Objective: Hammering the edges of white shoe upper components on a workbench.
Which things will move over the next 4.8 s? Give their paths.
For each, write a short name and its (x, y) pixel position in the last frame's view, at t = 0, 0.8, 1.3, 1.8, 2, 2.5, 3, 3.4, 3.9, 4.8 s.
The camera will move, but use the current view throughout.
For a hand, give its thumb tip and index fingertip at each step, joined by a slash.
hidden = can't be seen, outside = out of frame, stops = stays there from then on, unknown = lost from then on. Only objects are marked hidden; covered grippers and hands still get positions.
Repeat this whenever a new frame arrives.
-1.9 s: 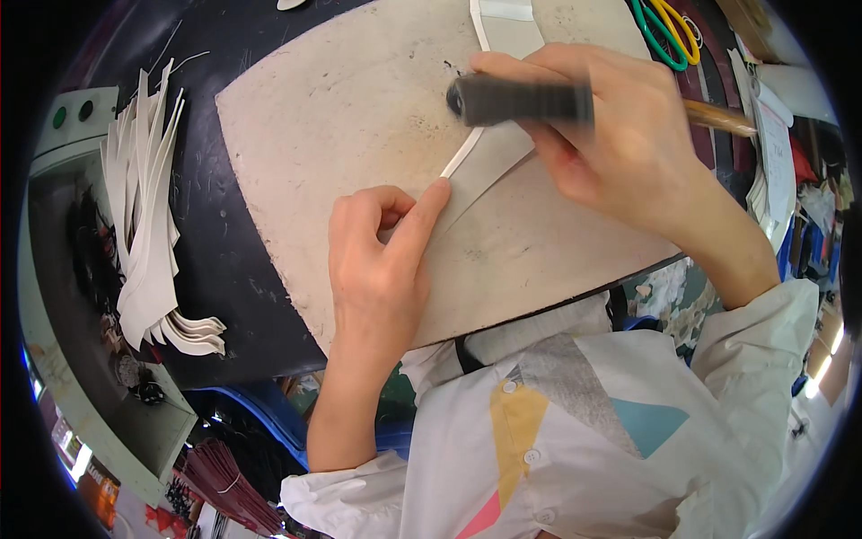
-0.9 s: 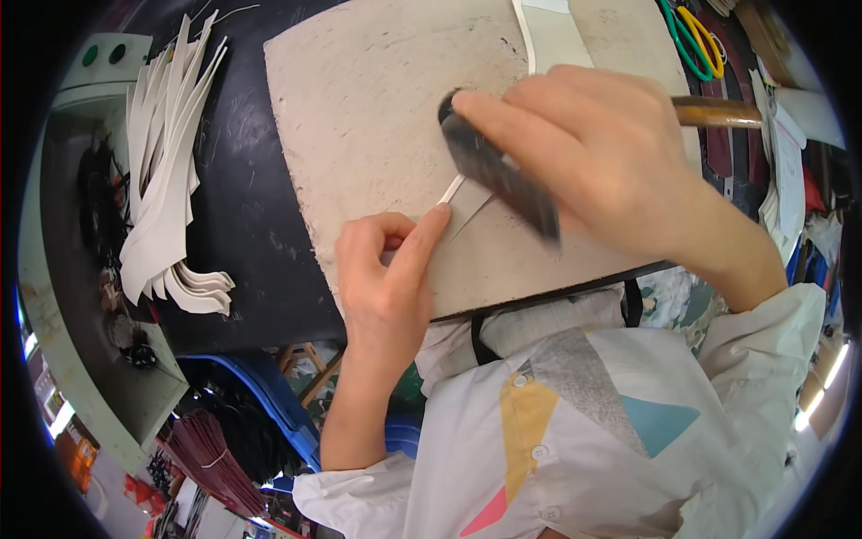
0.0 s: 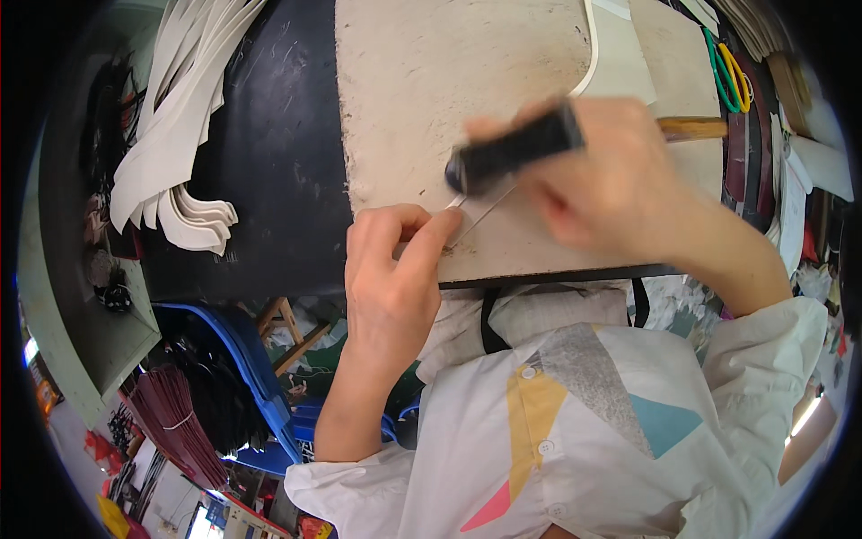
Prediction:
black-headed hammer with wooden handle: (519, 148) (475, 197) (586, 162) (696, 93) (691, 106) (743, 92) (695, 76) (690, 71) (680, 88) (702, 37)
white curved shoe upper piece: (618, 78) (609, 75) (608, 80) (380, 210) (218, 284) (504, 138) (606, 88) (600, 92) (586, 103) (542, 121)
left hand: (427, 250)/(449, 215) (467, 281)/(447, 250) (490, 267)/(458, 235) (278, 232)/(243, 229) unknown
right hand: (544, 199)/(475, 131) (501, 214)/(424, 182) (592, 173)/(556, 130) (681, 106)/(680, 81) (669, 112)/(668, 81) (718, 96)/(722, 59) (692, 96)/(679, 56) (695, 94)/(671, 42) (685, 108)/(659, 45) (691, 51)/(682, 25)

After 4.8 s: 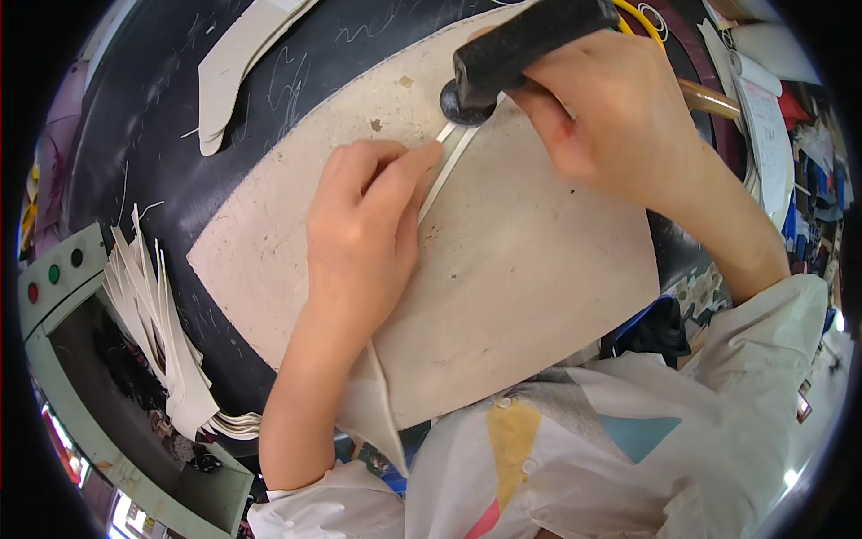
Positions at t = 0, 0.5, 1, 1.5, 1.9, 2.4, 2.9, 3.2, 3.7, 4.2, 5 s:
black-headed hammer with wooden handle: (525, 47) (504, 88) (483, 174) (468, 177) (466, 195) (476, 243) (467, 287) (418, 323) (400, 351) (375, 383) (483, 179)
white curved shoe upper piece: (366, 367) (390, 373) (402, 371) (412, 389) (409, 371) (417, 371) (411, 368) (410, 365) (416, 358) (441, 356) (180, 376)
left hand: (415, 195)/(435, 149) (400, 221)/(415, 185) (401, 246)/(403, 208) (398, 265)/(407, 240) (388, 303)/(388, 267) (383, 313)/(381, 283) (368, 341)/(373, 310) (360, 355)/(362, 332) (363, 372)/(356, 353) (454, 399)/(383, 370) (160, 380)/(153, 373)
right hand: (521, 84)/(481, 63) (501, 121)/(437, 97) (504, 177)/(424, 155) (495, 187)/(403, 173) (485, 208)/(399, 199) (475, 231)/(388, 235) (451, 258)/(358, 264) (432, 286)/(338, 291) (413, 330)/(328, 327) (372, 358)/(303, 354) (473, 191)/(428, 171)

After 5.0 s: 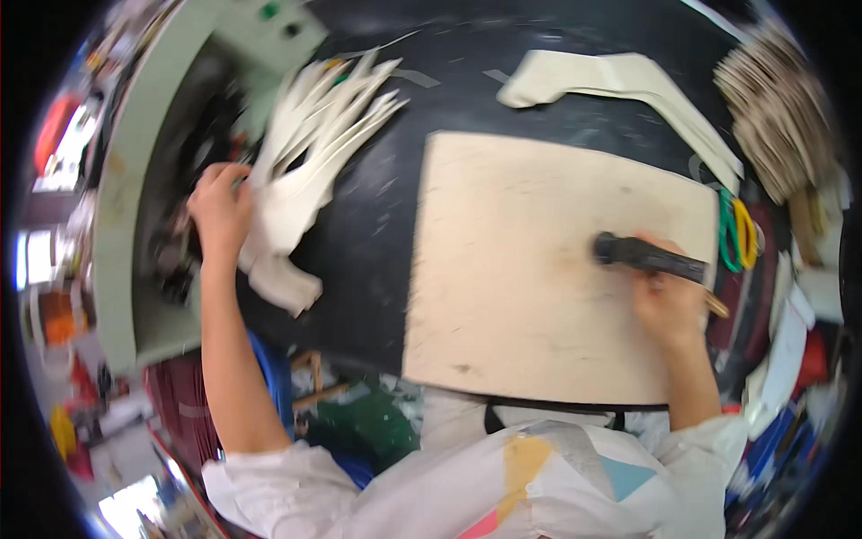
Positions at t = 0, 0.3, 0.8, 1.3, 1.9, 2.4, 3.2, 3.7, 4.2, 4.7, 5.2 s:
black-headed hammer with wooden handle: (652, 259) (627, 271) (616, 276) (611, 270) (660, 285) (743, 318) (737, 309) (744, 315) (812, 306) (629, 287) (634, 297)
small stack of white shoe upper pieces: (633, 81) (633, 81) (647, 88) (635, 86) (627, 80) (790, 207) (597, 137) (513, 131) stops
white curved shoe upper piece: hidden hidden hidden hidden hidden hidden hidden (680, 128) (627, 359) (611, 371) (603, 360)
left hand: (253, 178)/(253, 168) (531, 75)/(514, 59) (547, 53)/(538, 49) (552, 93)/(525, 72) (529, 73)/(513, 52) (680, 0)/outside (478, 123)/(454, 106) (578, 93)/(576, 89) (547, 276)/(546, 266) (534, 298)/(558, 282) (519, 302)/(552, 289)
right hand: (637, 263)/(635, 234) (622, 274)/(620, 235) (618, 279)/(615, 239) (618, 281)/(612, 237) (594, 276)/(603, 235) (723, 314)/(736, 293) (723, 302)/(737, 284) (729, 309)/(741, 293) (780, 293)/(788, 282) (624, 302)/(608, 267) (611, 297)/(595, 263)

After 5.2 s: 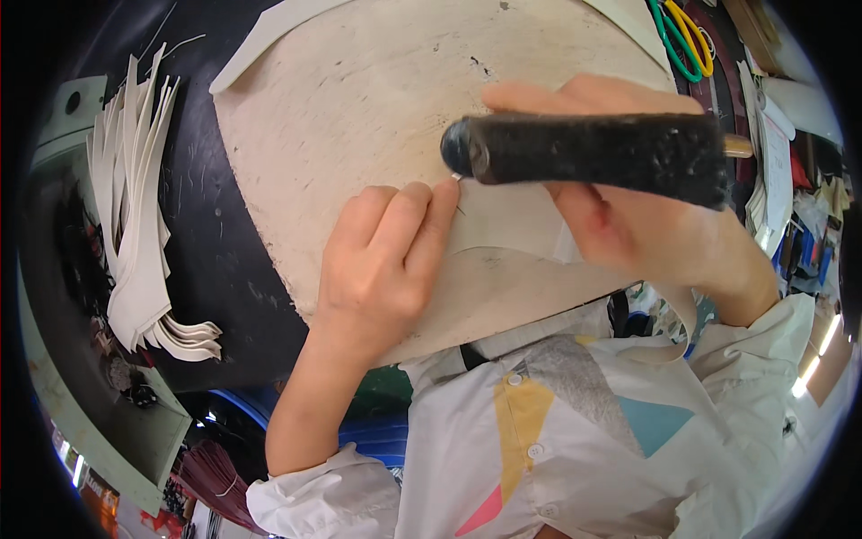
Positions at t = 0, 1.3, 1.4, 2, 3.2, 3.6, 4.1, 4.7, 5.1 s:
black-headed hammer with wooden handle: (586, 151) (570, 130) (570, 113) (505, 135) (520, 183) (518, 210) (496, 133) (602, 184) (594, 129)
white curved shoe upper piece: (572, 253) (563, 190) (564, 186) (499, 177) hidden hidden (486, 175) (463, 338) (464, 344)
left hand: (419, 220)/(453, 183) (420, 165)/(429, 142) (422, 169)/(429, 146) (420, 191)/(410, 169) (438, 210)/(420, 193) (449, 213)/(423, 194) (433, 201)/(420, 185) (446, 139)/(457, 127) (456, 171)/(460, 144)
right hand: (547, 161)/(494, 120) (576, 129)/(510, 95) (576, 125)/(506, 88) (526, 146)/(441, 107) (487, 163)/(407, 119) (495, 176)/(419, 129) (510, 140)/(434, 113) (589, 195)/(550, 158) (588, 137)/(519, 85)

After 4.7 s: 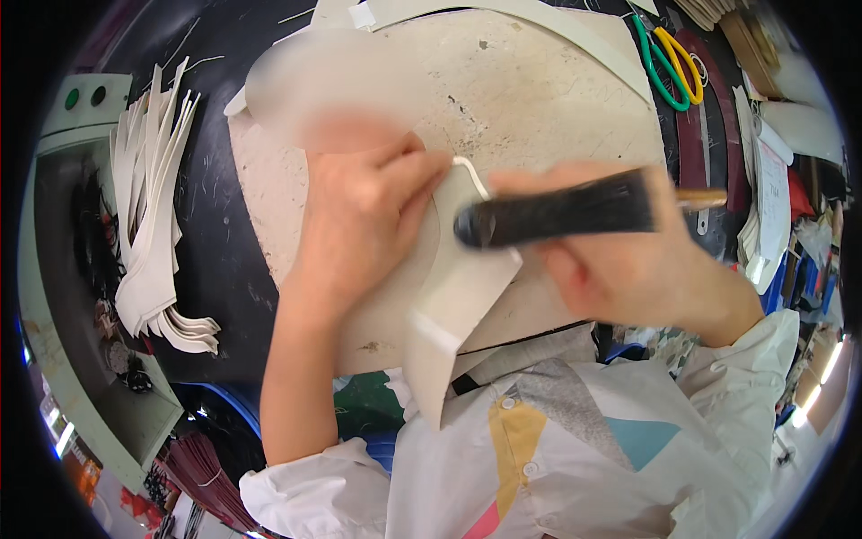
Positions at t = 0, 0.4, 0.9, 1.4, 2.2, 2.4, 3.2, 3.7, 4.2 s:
black-headed hammer with wooden handle: (563, 214) (555, 161) (512, 178) (504, 174) (509, 184) (544, 208) (506, 185) (520, 233) (514, 207)
white curved shoe upper piece: (431, 353) (429, 358) (423, 360) (422, 362) (422, 372) (423, 372) (429, 382) (430, 391) (439, 402)
left hand: (425, 170)/(435, 159) (434, 199)/(436, 175) (434, 199)/(425, 181) (440, 210)/(426, 198) (451, 215)/(434, 209) (450, 214)/(440, 204) (454, 225)/(446, 214) (457, 234)/(443, 214) (457, 261)/(442, 238)
right hand: (553, 224)/(509, 190) (554, 168)/(482, 122) (528, 180)/(463, 133) (512, 179)/(448, 134) (511, 190)/(447, 138) (509, 185)/(447, 132) (511, 197)/(453, 135) (513, 207)/(457, 157) (521, 215)/(471, 169)

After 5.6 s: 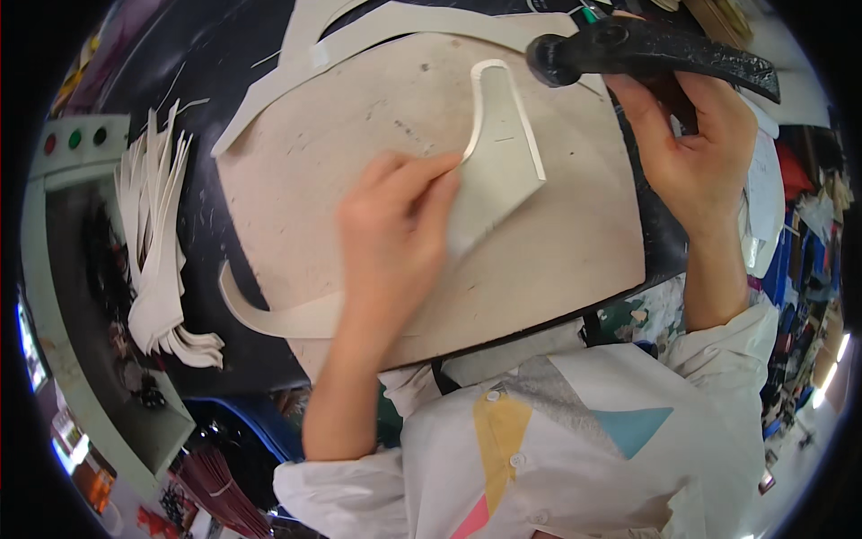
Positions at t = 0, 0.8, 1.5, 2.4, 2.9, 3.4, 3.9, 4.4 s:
black-headed hammer with wooden handle: (646, 54) (549, 151) (495, 179) (471, 192) (477, 194) (548, 132) (520, 148) (497, 179)
white curved shoe upper piece: (451, 243) (446, 272) (438, 282) (432, 294) (438, 281) (508, 191) (491, 213) (469, 226)
left hand: (435, 192)/(440, 168) (421, 229)/(443, 190) (418, 244)/(418, 216) (398, 288)/(410, 257) (406, 277)/(413, 250) (463, 201)/(476, 176) (420, 246)/(450, 211) (400, 268)/(424, 231)
right hand: (600, 91)/(606, 72) (556, 164)/(497, 113) (515, 209)/(452, 169) (488, 232)/(427, 184) (506, 203)/(439, 168) (557, 132)/(521, 100) (549, 185)/(483, 139) (507, 222)/(451, 175)

